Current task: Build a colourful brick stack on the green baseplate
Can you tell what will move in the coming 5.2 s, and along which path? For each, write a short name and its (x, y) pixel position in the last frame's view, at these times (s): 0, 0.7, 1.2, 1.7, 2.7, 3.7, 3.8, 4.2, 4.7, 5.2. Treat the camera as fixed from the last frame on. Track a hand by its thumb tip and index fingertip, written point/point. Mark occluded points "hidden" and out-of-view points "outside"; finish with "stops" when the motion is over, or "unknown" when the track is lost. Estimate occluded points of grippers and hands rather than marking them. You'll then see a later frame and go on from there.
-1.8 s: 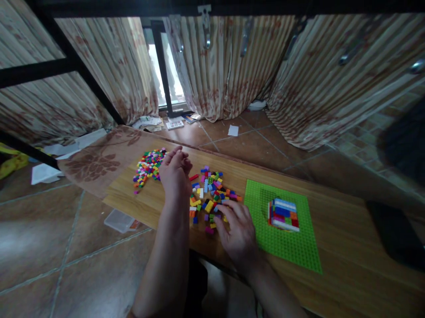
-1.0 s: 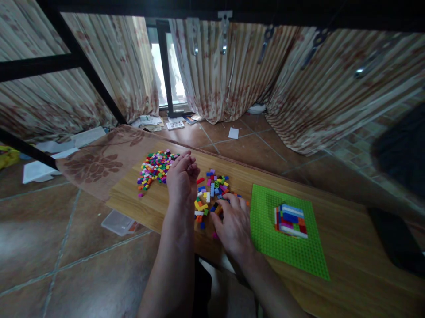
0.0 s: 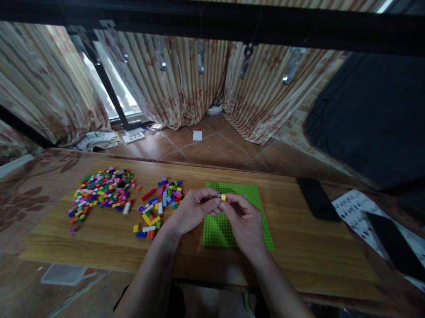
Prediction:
yellow brick: (224, 197) (231, 197) (265, 191) (253, 197) (250, 197) (249, 198) (249, 199) (248, 197) (248, 199) (248, 201)
small black brick: (219, 195) (226, 196) (208, 204) (203, 204) (200, 205) hidden hidden hidden hidden hidden
left hand: (225, 202)/(224, 206) (231, 202)/(229, 207) (209, 211)/(204, 219) (202, 208)/(199, 215) (198, 208)/(199, 210) (215, 201)/(216, 199) (218, 202)/(219, 199) (230, 209)/(231, 195) (232, 208)/(233, 196) (229, 205)/(230, 195)
right hand: (223, 204)/(221, 200) (230, 201)/(227, 202) (265, 190)/(266, 194) (250, 199)/(252, 195) (250, 198)/(251, 199) (252, 197)/(248, 198) (250, 198)/(248, 199) (248, 200)/(246, 194) (247, 200)/(245, 195) (256, 194)/(251, 191)

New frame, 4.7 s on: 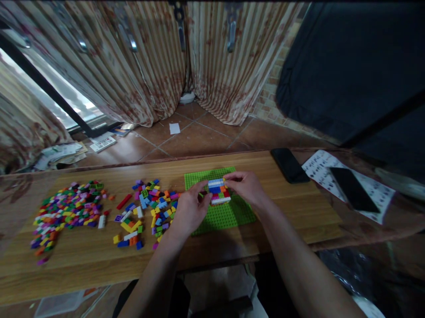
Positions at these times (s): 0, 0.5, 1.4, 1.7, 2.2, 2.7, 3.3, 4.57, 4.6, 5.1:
yellow brick: hidden hidden hidden hidden hidden (166, 215) (229, 194) stops
left hand: (210, 195)/(210, 182) (206, 193)/(207, 183) (88, 178)/(91, 177) (69, 185)/(71, 184) (67, 188)/(65, 185) (96, 179)/(96, 175) (202, 186)/(204, 181) (213, 194)/(210, 182) stops
right hand: (224, 183)/(222, 179) (230, 176)/(227, 174) (173, 226)/(164, 229) (150, 234)/(150, 222) (150, 229)/(150, 224) (162, 222)/(160, 215) (228, 199)/(226, 192) (229, 195)/(224, 194) stops

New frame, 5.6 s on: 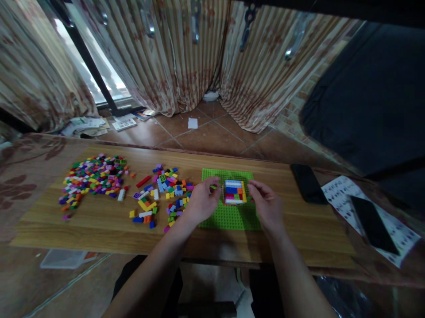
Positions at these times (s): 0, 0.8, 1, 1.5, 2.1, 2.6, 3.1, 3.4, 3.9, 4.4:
light blue brick: hidden hidden hidden hidden hidden hidden (188, 190) (206, 190) (231, 195) (239, 195)
left hand: (218, 190)/(224, 183) (168, 161)/(167, 158) (158, 159)/(158, 155) (156, 161)/(157, 156) (156, 161)/(155, 158) (161, 163)/(161, 161) (188, 177)/(190, 175) (211, 187)/(212, 188) (233, 190)/(233, 197) (228, 192)/(224, 176)
right hand: (248, 186)/(247, 183) (253, 190)/(253, 183) (221, 211)/(217, 205) (169, 233)/(164, 236) (173, 207)/(167, 198) (180, 199)/(176, 195) (194, 193)/(187, 189) (212, 191)/(206, 187) (233, 198)/(230, 193) (241, 197)/(238, 192)

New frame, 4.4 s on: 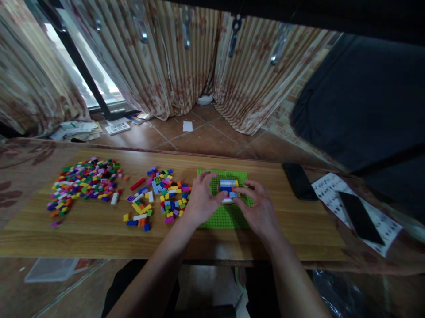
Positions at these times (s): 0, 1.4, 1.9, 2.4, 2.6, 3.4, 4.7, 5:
left hand: (223, 192)/(219, 176) (227, 194)/(223, 180) (205, 176)/(205, 173) (175, 171)/(174, 170) (174, 172)/(175, 170) (174, 172)/(175, 169) (137, 189)/(145, 188) (134, 194)/(141, 192)
right hand: (236, 196)/(233, 192) (233, 189)/(233, 186) (246, 184)/(239, 188) (214, 204)/(207, 200) (193, 214)/(186, 212) (171, 223)/(164, 221) (192, 212)/(188, 211) (192, 212)/(188, 212)

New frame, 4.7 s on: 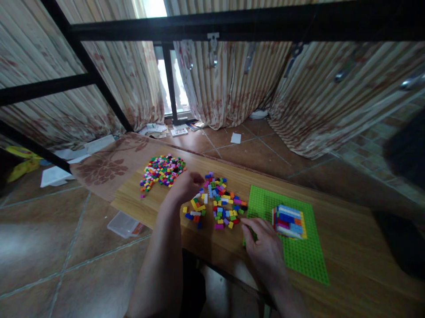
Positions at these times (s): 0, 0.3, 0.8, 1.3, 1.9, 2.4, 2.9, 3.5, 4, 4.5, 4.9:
lime green brick: hidden hidden hidden hidden hidden (245, 188) (281, 219) (287, 221) stops
left hand: (199, 186)/(204, 187) (195, 190)/(199, 189) (204, 176)/(209, 169) (203, 186)/(211, 186) (211, 193)/(219, 192) (247, 191)/(244, 190) (290, 216)/(281, 214) (285, 219)/(281, 214) (286, 219)/(282, 211) stops
right hand: (246, 225)/(240, 223) (246, 226)/(240, 223) (246, 226)/(240, 225) (246, 226)/(240, 227) (248, 226)/(240, 227) (269, 225)/(258, 219) (281, 224)/(278, 213) (288, 225)/(286, 216) (306, 221)/(306, 211) (291, 218)/(298, 208) (291, 217)/(297, 207)

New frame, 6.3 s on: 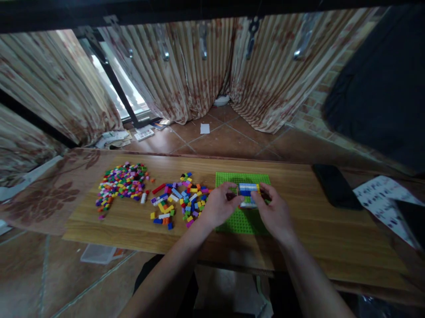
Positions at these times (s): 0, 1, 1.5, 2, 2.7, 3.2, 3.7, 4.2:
white brick: hidden hidden hidden (211, 196) (236, 208) (235, 208) (243, 204) (249, 204)
left hand: (244, 198)/(240, 188) (195, 195)/(192, 198) (193, 193)/(192, 196) (215, 191)/(211, 199) (244, 201)/(240, 209) (242, 199)/(241, 205) (244, 204)/(239, 210) (249, 205)/(246, 207)
right hand: (253, 191)/(257, 183) (270, 186)/(269, 182) (271, 187)/(269, 182) (270, 186)/(268, 182) (241, 211)/(234, 204) (241, 210)/(235, 205) (248, 204)/(244, 204) (252, 206)/(248, 204)

